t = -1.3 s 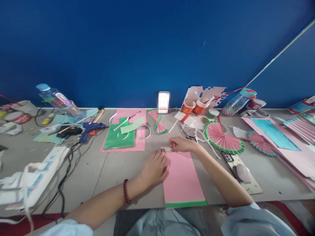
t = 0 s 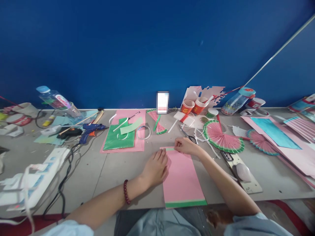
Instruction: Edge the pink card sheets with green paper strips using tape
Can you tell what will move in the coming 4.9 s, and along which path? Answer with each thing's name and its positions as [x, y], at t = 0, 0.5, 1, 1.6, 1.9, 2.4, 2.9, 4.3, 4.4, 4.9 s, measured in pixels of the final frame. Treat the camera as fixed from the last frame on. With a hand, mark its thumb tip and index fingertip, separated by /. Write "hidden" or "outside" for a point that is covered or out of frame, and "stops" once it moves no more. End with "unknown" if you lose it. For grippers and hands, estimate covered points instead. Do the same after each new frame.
pink card sheet with green edge: [182, 178] [182, 178] [182, 178] [175, 179] stops
left hand: [166, 167]/[169, 155] [168, 165]/[169, 150] [171, 166]/[170, 151] [166, 161]/[165, 153] [165, 161]/[163, 156] [169, 164]/[172, 152] stops
right hand: [177, 149]/[177, 149] [177, 148]/[177, 149] [177, 148]/[177, 149] [175, 149]/[173, 150] [175, 149]/[173, 150] [174, 149]/[174, 150] [176, 148]/[176, 150] [180, 146]/[183, 149] [184, 145]/[184, 148] [182, 156]/[178, 150]

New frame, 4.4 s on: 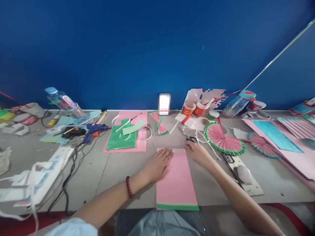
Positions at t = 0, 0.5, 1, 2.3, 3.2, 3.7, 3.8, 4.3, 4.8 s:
narrow green paper strip: [159, 123] [159, 123] [159, 123] [159, 123] [158, 125] [163, 120] [165, 116] [173, 129] [173, 128]
left hand: [170, 166]/[174, 154] [170, 166]/[174, 154] [170, 166]/[174, 154] [170, 166]/[172, 153] [170, 167]/[174, 158] [169, 166]/[173, 159] [168, 166]/[173, 160] [166, 165]/[172, 160] [146, 143]/[149, 143]
right hand: [185, 146]/[185, 149] [184, 157]/[179, 151] [186, 159]/[182, 153] [187, 159]/[182, 153] [163, 122]/[159, 122] [164, 119]/[163, 118] [167, 118]/[165, 118] [177, 126]/[175, 127] [174, 148]/[171, 146]

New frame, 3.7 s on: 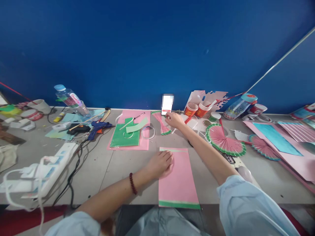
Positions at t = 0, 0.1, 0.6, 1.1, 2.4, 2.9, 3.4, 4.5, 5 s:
thin white tape roll: [148, 132] [148, 132] [148, 132] [147, 130] [169, 158] [170, 158] [169, 159] stops
narrow green paper strip: [166, 120] [168, 116] [175, 129] stops
left hand: [171, 165]/[175, 158] [171, 164]/[175, 159] [168, 163]/[174, 159] [149, 141]/[151, 141] [167, 151]/[168, 156] [167, 151]/[170, 153] [169, 154]/[170, 158] [170, 157]/[171, 158] [170, 155]/[171, 154]
right hand: [167, 119]/[166, 118] [170, 118]/[168, 118] [179, 127]/[177, 127] [177, 148]/[173, 146] [175, 157]/[169, 154] [174, 155]/[172, 151] [174, 160]/[171, 158] [175, 161]/[172, 157] [175, 158]/[174, 156]

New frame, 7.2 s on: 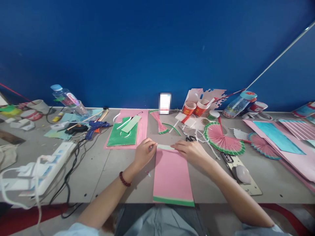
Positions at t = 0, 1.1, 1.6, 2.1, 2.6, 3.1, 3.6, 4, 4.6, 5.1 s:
thin white tape roll: [181, 150] [181, 149] [184, 145] [188, 140] [188, 138] [188, 138] [185, 144] [184, 146] [181, 160] [182, 162]
left hand: [156, 144]/[156, 149] [158, 149]/[157, 148] [162, 154]/[162, 152] [166, 158]/[165, 148] [164, 157]/[165, 150] [165, 161]/[166, 151] [161, 143]/[162, 140] [160, 142]/[159, 137] [160, 146]/[161, 142] [159, 145]/[161, 142]
right hand: [179, 148]/[172, 148] [177, 146]/[172, 147] [181, 141]/[176, 141] [186, 137]/[179, 136] [188, 136]/[182, 133] [187, 135]/[182, 134] [180, 140]/[175, 140] [179, 142]/[174, 141] [178, 159]/[175, 156] [179, 156]/[176, 150]

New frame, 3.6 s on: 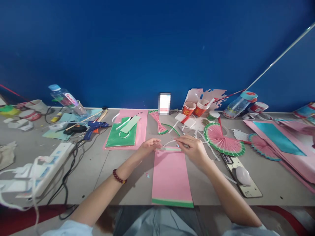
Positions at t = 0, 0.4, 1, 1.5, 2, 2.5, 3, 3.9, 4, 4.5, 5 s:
pink card sheet with green edge: [171, 176] [171, 176] [171, 176] [171, 176] [171, 176] [171, 176] [167, 180] [163, 182] stops
thin white tape roll: [185, 145] [183, 147] [180, 162] [181, 164] [179, 164] [183, 167] [192, 167] [188, 165] stops
left hand: [160, 144]/[161, 141] [159, 143]/[158, 138] [159, 147]/[161, 143] [158, 145]/[160, 142] [159, 146]/[160, 145] [157, 145]/[159, 138] [165, 177]/[165, 159] [161, 161]/[164, 158] [161, 161]/[164, 157] stops
right hand: [180, 141]/[174, 141] [179, 143]/[173, 142] [177, 160]/[174, 157] [178, 157]/[175, 151] [169, 163]/[172, 154] [167, 150]/[166, 152] [169, 152]/[170, 154] [165, 148]/[168, 153] stops

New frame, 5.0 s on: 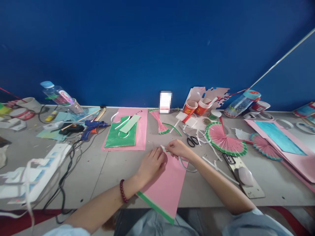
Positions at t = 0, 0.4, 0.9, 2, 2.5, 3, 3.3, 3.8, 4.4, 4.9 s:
thin white tape roll: [190, 166] [189, 165] [189, 165] [189, 165] [190, 165] [191, 166] [192, 167] [196, 169] stops
left hand: [163, 162]/[165, 155] [162, 162]/[165, 155] [164, 163]/[165, 150] [165, 162]/[165, 149] [164, 162]/[166, 152] [163, 162]/[166, 152] [163, 162]/[165, 151] stops
right hand: [165, 148]/[169, 153] [166, 148]/[168, 153] [165, 148]/[170, 153] [164, 148]/[172, 154] [167, 148]/[172, 155] [172, 149]/[170, 149] [172, 151]/[171, 149] [175, 152]/[176, 154] [175, 152]/[179, 157] [175, 152]/[180, 158]

